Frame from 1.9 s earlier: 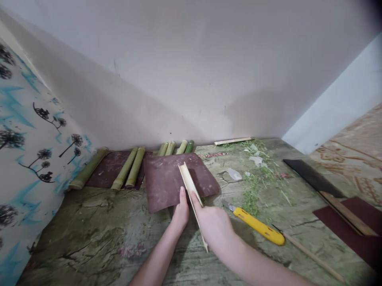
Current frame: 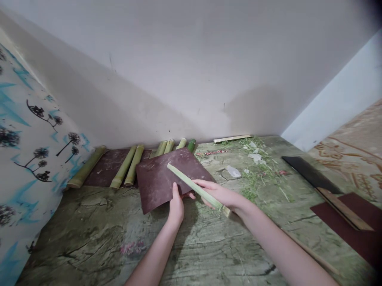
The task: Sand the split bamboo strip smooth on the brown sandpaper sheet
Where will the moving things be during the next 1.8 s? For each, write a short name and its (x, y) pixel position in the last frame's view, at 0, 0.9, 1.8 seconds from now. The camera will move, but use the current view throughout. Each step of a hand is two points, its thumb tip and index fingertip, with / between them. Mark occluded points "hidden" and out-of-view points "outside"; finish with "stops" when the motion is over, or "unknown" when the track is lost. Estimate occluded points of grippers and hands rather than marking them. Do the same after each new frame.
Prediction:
split bamboo strip: (196, 189) (202, 182) (184, 182)
dusty brown sandpaper sheet: (173, 178) hidden (183, 173)
right hand: (199, 189)/(189, 182) (207, 183)/(199, 172) (195, 205)/(188, 180)

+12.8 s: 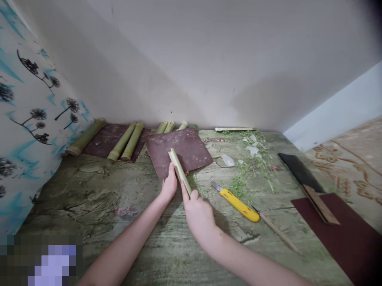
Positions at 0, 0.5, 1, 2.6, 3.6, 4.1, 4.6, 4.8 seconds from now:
split bamboo strip: (182, 176) (182, 165) (183, 168) (188, 169) (187, 170) (181, 173) (178, 168) (179, 169)
right hand: (193, 201)/(184, 182) (191, 184)/(184, 168) (193, 187)/(185, 172) (192, 176)/(189, 180) (192, 174)/(185, 174) (180, 185)/(179, 171) (182, 178)/(177, 167) (182, 180)/(178, 168)

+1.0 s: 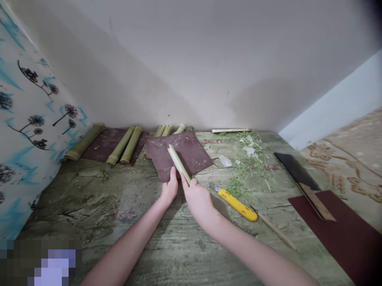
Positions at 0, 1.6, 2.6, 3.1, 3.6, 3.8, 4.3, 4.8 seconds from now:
split bamboo strip: (181, 170) (186, 171) (185, 171) (179, 175) (176, 170) (178, 171) (174, 174) (173, 174)
right hand: (191, 188)/(183, 173) (190, 177)/(187, 182) (190, 175)/(183, 175) (178, 187)/(178, 173) (180, 180)/(175, 169) (180, 182)/(176, 170) (208, 214)/(198, 223) (201, 187)/(193, 187)

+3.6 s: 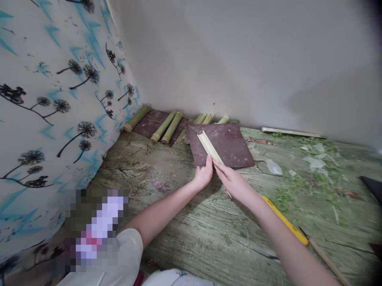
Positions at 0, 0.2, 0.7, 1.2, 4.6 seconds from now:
left hand: (209, 155)/(206, 155) (210, 156)/(209, 155) (205, 153)/(211, 159) (205, 153)/(209, 156) (211, 156)/(208, 163)
right hand: (218, 172)/(213, 160) (217, 174)/(214, 161) (247, 216)/(232, 219) (242, 186)/(231, 183) (219, 185)/(221, 165)

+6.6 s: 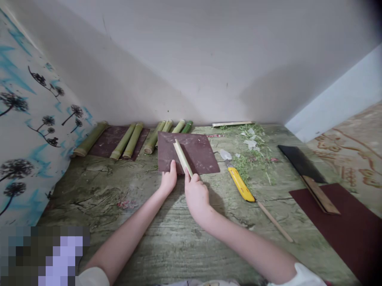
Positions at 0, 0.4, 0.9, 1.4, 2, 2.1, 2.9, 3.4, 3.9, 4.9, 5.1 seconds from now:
split bamboo strip: (184, 163) (181, 165) (184, 159) (172, 165) (179, 159) (176, 160) (174, 162) (172, 160) (173, 163) (173, 163) (177, 160)
dusty brown sandpaper sheet: (187, 153) (186, 153) (186, 152) (183, 151) (179, 149) stops
right hand: (192, 183)/(188, 170) (191, 189)/(185, 175) (194, 177)/(187, 163) (177, 180)/(173, 168) (186, 167)/(180, 167) (183, 171)/(178, 165) (177, 181)/(177, 164) (179, 180)/(182, 161) (183, 167)/(180, 173) (184, 167)/(180, 180) (186, 166)/(186, 175)

